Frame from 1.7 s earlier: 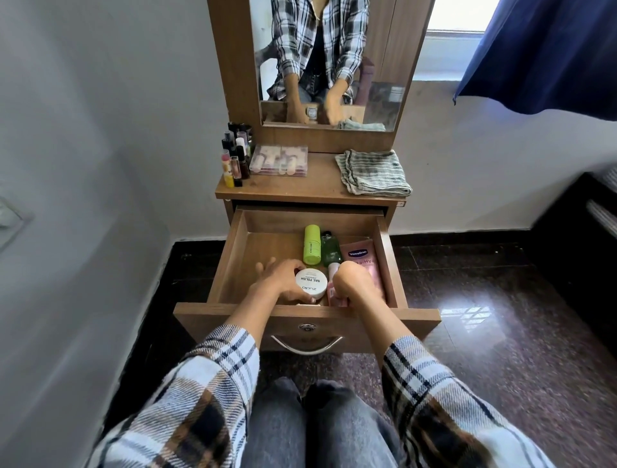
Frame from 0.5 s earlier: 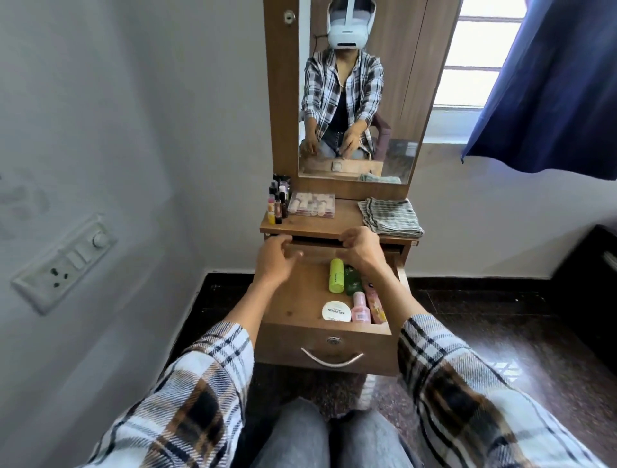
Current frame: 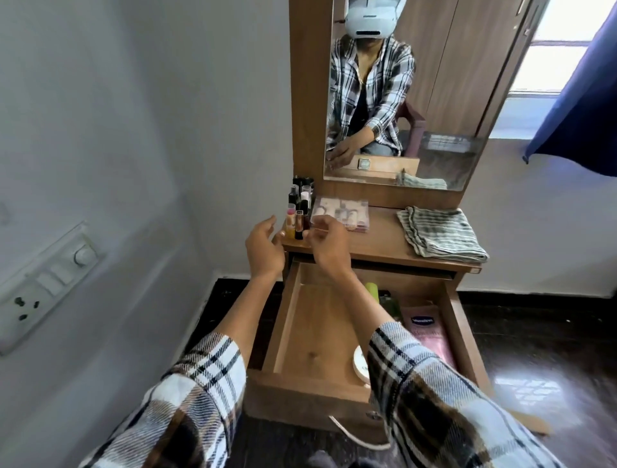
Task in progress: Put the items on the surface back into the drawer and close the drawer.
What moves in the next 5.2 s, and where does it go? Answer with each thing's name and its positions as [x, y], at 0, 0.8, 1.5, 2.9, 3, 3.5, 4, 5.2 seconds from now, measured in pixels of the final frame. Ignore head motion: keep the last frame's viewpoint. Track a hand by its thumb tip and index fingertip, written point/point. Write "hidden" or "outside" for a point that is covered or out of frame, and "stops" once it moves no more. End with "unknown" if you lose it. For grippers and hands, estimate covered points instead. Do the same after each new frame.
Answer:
yellow nail polish with pink cap: [290, 224] [307, 298] [293, 349] [284, 364] stops
dark nail polish with square metallic cap: [299, 225] [318, 300] [303, 350] [295, 365] stops
slim nail polish with tall black cap: [292, 201] [292, 201] [292, 201] [292, 201] [292, 201] [292, 201] [294, 216] [317, 350]
maroon nail polish with black cap: [306, 216] [306, 216] [306, 216] [306, 216] [306, 216] [306, 216] [305, 217] [326, 349]
left hand: [279, 233]/[271, 214] [317, 310]/[317, 307] [286, 340]/[291, 336] [299, 360]/[300, 335] [303, 321]/[303, 305] [298, 227]/[276, 213] [298, 219]/[294, 210] [323, 366]/[321, 338]
right hand: [308, 231]/[313, 218] [318, 309]/[318, 296] [294, 364]/[305, 348] [320, 363]/[308, 357] [325, 334]/[312, 326] [316, 226]/[319, 207] [310, 221]/[309, 206] [326, 361]/[325, 340]

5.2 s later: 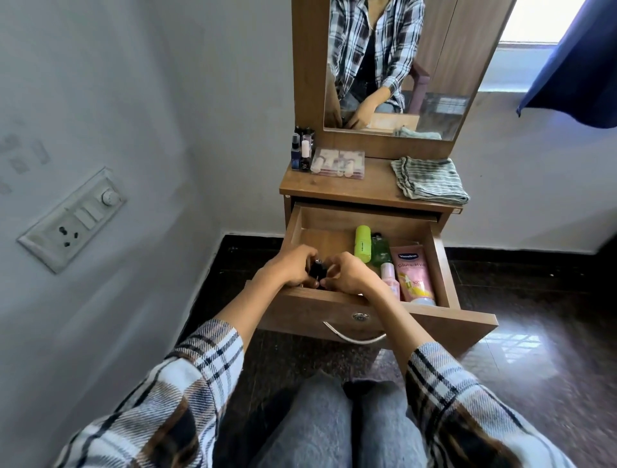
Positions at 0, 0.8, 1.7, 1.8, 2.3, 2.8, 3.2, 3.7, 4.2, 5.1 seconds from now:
slim nail polish with tall black cap: [314, 270] [315, 277] [305, 284] stops
maroon nail polish with black cap: [322, 273] [323, 280] [317, 289] stops
navy nail polish with grey cap: [296, 152] [296, 152] [296, 152] [296, 152] [295, 157] [306, 231] [297, 261] [295, 272] [294, 271] [288, 271]
dark nail polish with white cap: [306, 155] [306, 155] [306, 155] [306, 155] [304, 160] [315, 236] [306, 263] [302, 275] stops
left hand: [319, 285]/[318, 265] [313, 286]/[313, 280] [299, 163]/[290, 153] [301, 161]/[286, 148] [295, 164]/[292, 157] [309, 244]/[311, 225] [300, 272]/[300, 257] [299, 276]/[298, 273] [298, 276]/[303, 266] [268, 248]/[272, 235]
right hand: [322, 282]/[321, 268] [326, 290]/[315, 285] [311, 163]/[321, 153] [308, 161]/[316, 150] [306, 164]/[306, 156] [317, 246]/[312, 235] [304, 274]/[309, 263] [308, 277]/[302, 268] [309, 280]/[304, 273] [320, 260]/[313, 238]

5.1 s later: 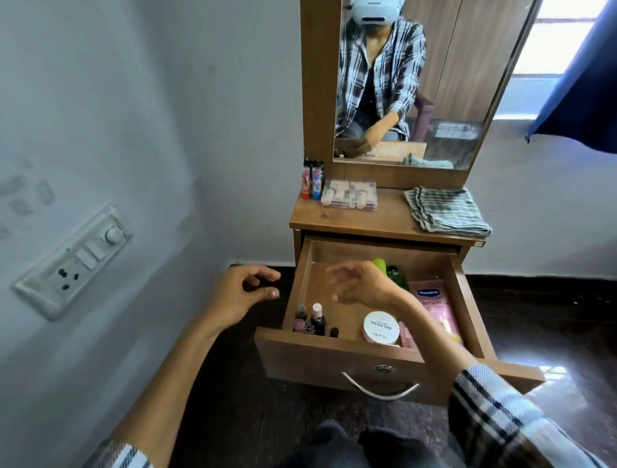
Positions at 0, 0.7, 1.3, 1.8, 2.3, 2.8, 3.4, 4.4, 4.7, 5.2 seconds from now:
red and pink lip balm tube: [306, 183] [305, 179] [319, 194] [341, 297] [336, 316] [336, 314] [334, 315] [330, 318] stops
blue lip balm tube with purple cap: [316, 184] [317, 181] [329, 189] [350, 296] [345, 317] [340, 326] stops
green nail polish with black cap: hidden hidden [319, 177] [319, 177] [319, 177] [319, 177] [319, 177] [319, 177] [316, 176] [315, 189]
left hand: [281, 291]/[284, 276] [307, 182]/[301, 169] [320, 192]/[319, 184] [346, 304]/[347, 295] [334, 324]/[342, 310] [333, 322]/[345, 312] [332, 322]/[345, 315] [310, 185]/[298, 168] [309, 180]/[308, 169] [303, 180]/[302, 175]
right hand: [336, 302]/[327, 276] [316, 186]/[323, 172] [328, 191]/[328, 179] [348, 307]/[352, 294] [343, 335]/[339, 308] [339, 329]/[339, 314] [338, 329]/[339, 316] [325, 187]/[330, 173] [314, 182]/[321, 171] [314, 179]/[314, 169]

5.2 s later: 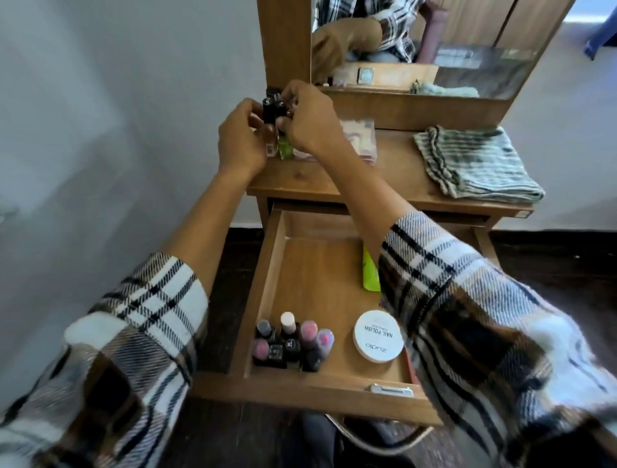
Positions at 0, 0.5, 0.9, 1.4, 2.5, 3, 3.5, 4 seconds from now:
orange nail polish with black cap: [270, 127] [349, 278] [361, 341] [350, 352] [337, 358] stops
green nail polish with black cap: [283, 133] [368, 289] [378, 354] [364, 354] [358, 362] stops
glitter nail polish with wide black cap: hidden [275, 105] [275, 105] [275, 105] [275, 105] [275, 105] [273, 107] [282, 128]
glitter nail polish with wide black cap: hidden [292, 107] [292, 107] [292, 107] [292, 107] [292, 107] [288, 109] [300, 136]
left hand: [264, 118]/[262, 110] [347, 274]/[357, 253] [361, 356]/[361, 325] [351, 359]/[356, 328] [328, 301]/[325, 274] [280, 122]/[268, 103] [276, 113]/[270, 105] [297, 139]/[285, 123]
right hand: [281, 117]/[281, 100] [369, 270]/[365, 251] [372, 345]/[368, 323] [359, 361]/[362, 336] [382, 339]/[375, 301] [315, 138]/[326, 108] [286, 109]/[295, 109] [295, 142]/[297, 120]

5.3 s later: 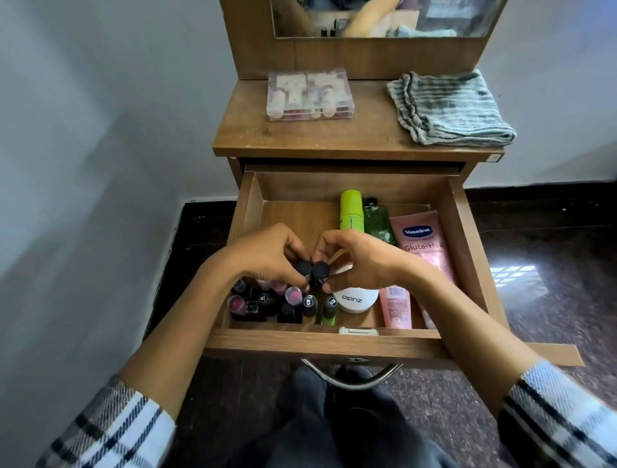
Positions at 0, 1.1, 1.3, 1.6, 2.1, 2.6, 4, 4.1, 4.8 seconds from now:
clear plastic box of press-on nails: [309, 96] [309, 96] [309, 96] [309, 96] [311, 98] [308, 150] [301, 222] stops
left hand: [307, 286]/[314, 275] [316, 279]/[319, 266] [311, 265]/[317, 246] [274, 107]/[271, 86] [289, 98]/[281, 85] [274, 157]/[255, 125] [274, 247]/[283, 223] [274, 248]/[284, 225] [277, 246]/[286, 230]
right hand: [323, 290]/[317, 264] [332, 297]/[315, 265] [336, 285]/[323, 249] [348, 118]/[358, 98] [345, 97]/[347, 93] [351, 168]/[351, 162] [322, 238]/[327, 217] [328, 240]/[327, 217] [335, 238]/[325, 222]

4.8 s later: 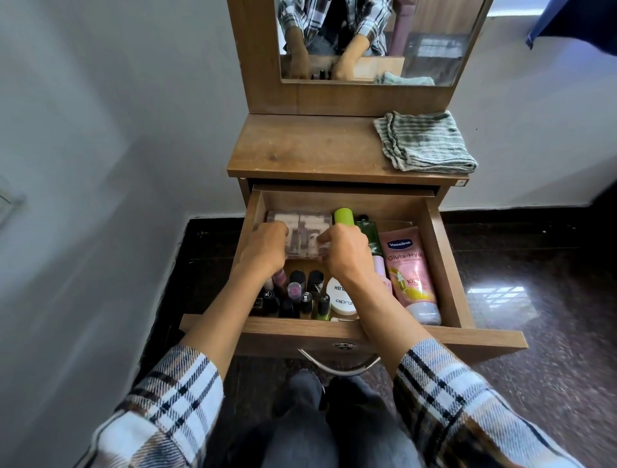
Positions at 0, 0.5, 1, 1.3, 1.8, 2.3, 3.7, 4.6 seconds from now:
wooden drawer: [343, 290] [343, 290] [343, 290] [343, 290] [343, 289] [342, 287] [341, 242] [339, 212]
left hand: [279, 254]/[287, 240] [275, 272]/[284, 243] [276, 243]/[292, 247] [269, 235]/[252, 199] [210, 319]/[186, 298] [200, 322]/[190, 305] [223, 239]/[210, 230] [236, 188]/[231, 184]
right hand: [329, 247]/[320, 234] [333, 247]/[324, 242] [336, 249]/[336, 237] [405, 273]/[412, 256] [506, 364]/[512, 329] [508, 350]/[496, 339] [468, 256]/[467, 249] [439, 194]/[453, 183]

